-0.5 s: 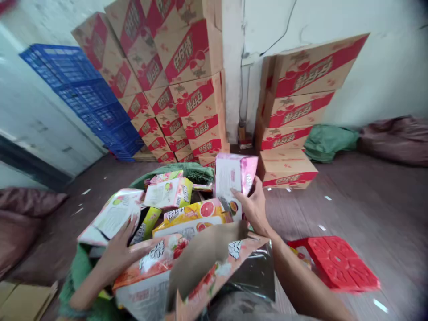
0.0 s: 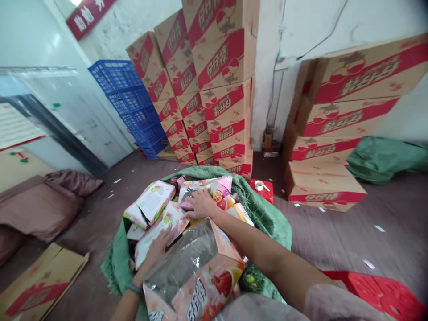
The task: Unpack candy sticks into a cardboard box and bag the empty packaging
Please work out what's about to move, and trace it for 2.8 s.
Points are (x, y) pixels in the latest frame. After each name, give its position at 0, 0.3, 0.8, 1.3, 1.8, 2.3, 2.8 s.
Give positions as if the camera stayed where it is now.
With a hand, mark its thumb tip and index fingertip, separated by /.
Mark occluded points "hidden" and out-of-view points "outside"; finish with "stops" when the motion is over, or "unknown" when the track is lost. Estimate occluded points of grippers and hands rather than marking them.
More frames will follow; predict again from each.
pink empty candy box: (209, 190) (206, 193) (219, 200) (224, 206) (225, 208) (233, 217) (234, 210)
orange empty candy box: hidden hidden hidden (162, 205) (177, 196) (190, 202) (191, 201)
orange grapefruit-print empty candy box: (195, 275) (192, 269) (200, 272) (204, 269) stops
white, pink and green empty candy box: (160, 233) (140, 233) (140, 233) (140, 233) (174, 220) (190, 225) (190, 224)
left hand: (177, 240)/(177, 228) (168, 290)/(167, 241) (175, 246)/(175, 222) (152, 198)/(154, 189) (186, 216)/(178, 204) (198, 217)/(192, 206) (197, 203)/(193, 192)
right hand: (180, 218)/(187, 201) (184, 219)/(189, 204) (205, 215)/(201, 202) (203, 218)/(204, 203) (205, 222)/(207, 207) (210, 229)/(214, 214) (215, 223)/(218, 207)

